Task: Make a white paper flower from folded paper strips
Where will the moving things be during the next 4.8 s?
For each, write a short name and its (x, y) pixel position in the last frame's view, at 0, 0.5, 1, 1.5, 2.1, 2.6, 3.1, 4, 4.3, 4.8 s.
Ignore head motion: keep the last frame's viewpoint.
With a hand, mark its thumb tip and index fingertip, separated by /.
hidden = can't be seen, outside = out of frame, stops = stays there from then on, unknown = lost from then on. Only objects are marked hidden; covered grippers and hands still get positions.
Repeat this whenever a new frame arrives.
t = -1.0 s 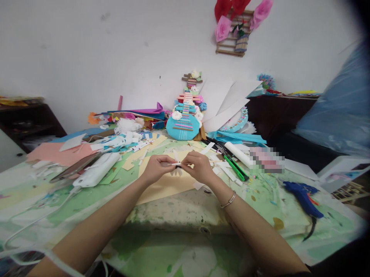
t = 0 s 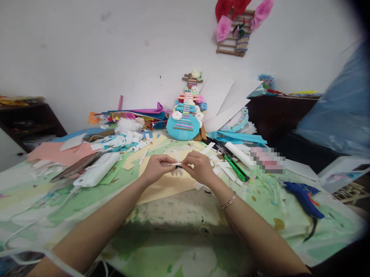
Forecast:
white paper strip with cut petals: (176, 167) (176, 167) (177, 167) (177, 167) (175, 164) (181, 169) (182, 166) (184, 170) stops
thin wooden stick: hidden (183, 164) (184, 164) (184, 164) (203, 140) (189, 149) (186, 152) (189, 148) (188, 151) (186, 154)
left hand: (177, 166)/(176, 164) (177, 166)/(176, 164) (176, 166)/(176, 164) (176, 165)/(176, 164) (175, 163)/(176, 160) (180, 167)/(181, 165) (182, 168)/(183, 166) (181, 169)/(181, 165) (180, 168)/(179, 165) (181, 172)/(179, 171)
right hand: (182, 163)/(183, 167) (182, 163)/(183, 166) (182, 163)/(184, 166) (182, 163)/(183, 166) (205, 146)/(205, 147) (182, 158)/(184, 157) (180, 157)/(183, 157) (184, 156)/(189, 155) (183, 159)/(186, 158) (182, 164)/(184, 162)

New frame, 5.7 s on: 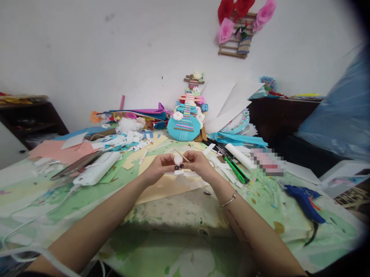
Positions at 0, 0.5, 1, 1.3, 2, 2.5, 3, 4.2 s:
thin wooden stick: (182, 155) (185, 154) (186, 153) (183, 156) (183, 159) (182, 161) (180, 160) (176, 163)
left hand: (179, 168)/(179, 164) (177, 164)/(176, 163) (178, 163)/(176, 159) (177, 163)/(179, 157) (177, 167)/(182, 161) (176, 169)/(181, 164) (176, 160)/(178, 168) (180, 166)/(182, 163)
right hand: (179, 166)/(183, 163) (180, 164)/(184, 162) (181, 161)/(185, 162) (184, 158)/(180, 159) (188, 160)/(179, 155) (188, 162)/(176, 156) (185, 162)/(175, 156) (183, 164)/(186, 167)

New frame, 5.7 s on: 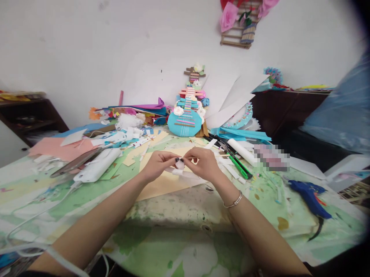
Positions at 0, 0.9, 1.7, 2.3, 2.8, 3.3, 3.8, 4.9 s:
white paper strip with cut petals: (180, 166) (180, 166) (180, 167) (181, 166) (181, 168) (182, 173) (182, 172) (181, 170)

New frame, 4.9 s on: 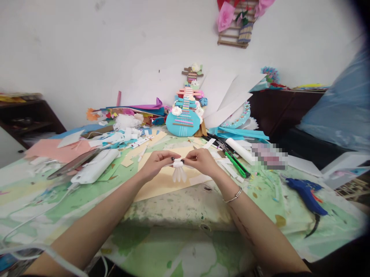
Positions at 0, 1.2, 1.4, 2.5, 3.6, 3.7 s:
left hand: (175, 159)/(180, 156) (177, 158)/(178, 162) (177, 158)/(177, 164) (174, 162)/(177, 165) stops
right hand: (183, 160)/(186, 164) (184, 158)/(186, 161) (184, 158)/(186, 162) (181, 164)/(181, 165) stops

